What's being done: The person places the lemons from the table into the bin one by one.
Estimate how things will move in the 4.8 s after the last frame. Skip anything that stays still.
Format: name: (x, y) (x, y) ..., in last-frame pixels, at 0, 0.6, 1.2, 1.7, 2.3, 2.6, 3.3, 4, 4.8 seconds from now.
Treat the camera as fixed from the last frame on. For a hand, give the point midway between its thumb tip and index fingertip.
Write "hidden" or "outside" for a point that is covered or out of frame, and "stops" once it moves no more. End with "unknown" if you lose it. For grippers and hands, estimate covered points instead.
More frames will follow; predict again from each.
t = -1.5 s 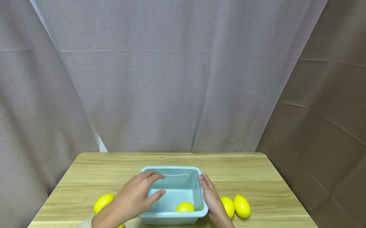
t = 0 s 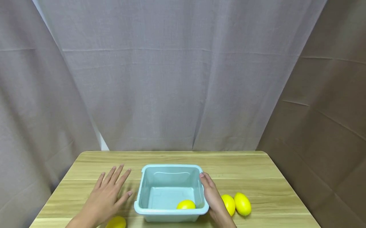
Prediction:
yellow lemon: (106, 201) (106, 201) (106, 201) (106, 201) (109, 200) (109, 200) (108, 193) (112, 190) (118, 187)
left hand: (138, 180) (126, 191) (121, 196) (121, 198) (120, 201) (121, 198) (122, 192) (128, 187) (134, 182)

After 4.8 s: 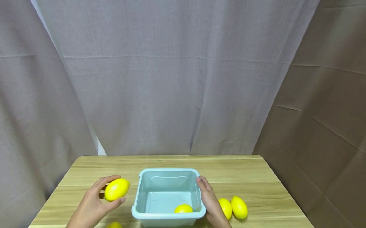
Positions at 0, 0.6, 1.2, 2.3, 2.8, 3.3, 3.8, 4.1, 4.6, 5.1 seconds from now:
yellow lemon: (117, 189) (126, 188) (134, 188) (151, 190) (157, 191) (160, 193) (164, 194) (166, 196) (168, 198) (170, 200)
left hand: (131, 186) (140, 186) (146, 187) (161, 190) (167, 191) (170, 192) (173, 194) (174, 196) (176, 199) (178, 200)

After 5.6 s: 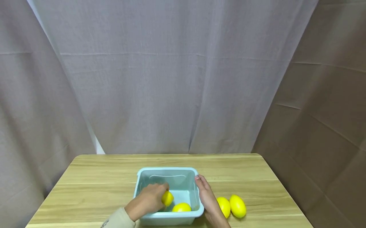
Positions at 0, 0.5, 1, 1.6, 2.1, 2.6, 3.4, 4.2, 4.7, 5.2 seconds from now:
yellow lemon: (166, 199) (169, 191) (174, 193) (176, 195) (178, 196) stops
left hand: (173, 198) (176, 192) (181, 195) (184, 196) (179, 199) (178, 197) (185, 193) (177, 191) (165, 195) (150, 195)

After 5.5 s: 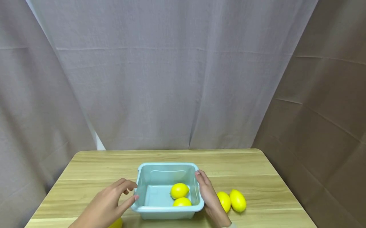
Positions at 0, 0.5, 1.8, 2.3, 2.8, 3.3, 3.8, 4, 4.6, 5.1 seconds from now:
yellow lemon: (116, 224) (116, 224) (116, 224) (116, 221) (116, 220) (115, 218) (114, 210) (115, 204) (127, 193) (134, 188)
left hand: (146, 192) (130, 205) unknown

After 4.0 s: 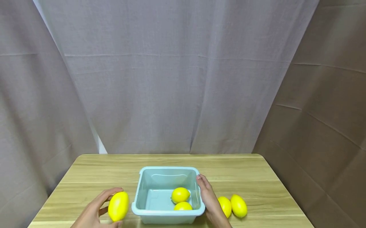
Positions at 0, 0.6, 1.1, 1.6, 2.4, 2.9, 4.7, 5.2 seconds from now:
yellow lemon: (118, 206) (130, 195) (136, 191) (147, 188) (157, 190) (162, 193) (166, 207) hidden
left hand: (130, 203) (141, 194) (147, 190) (158, 188) (169, 190) (173, 193) (172, 204) unknown

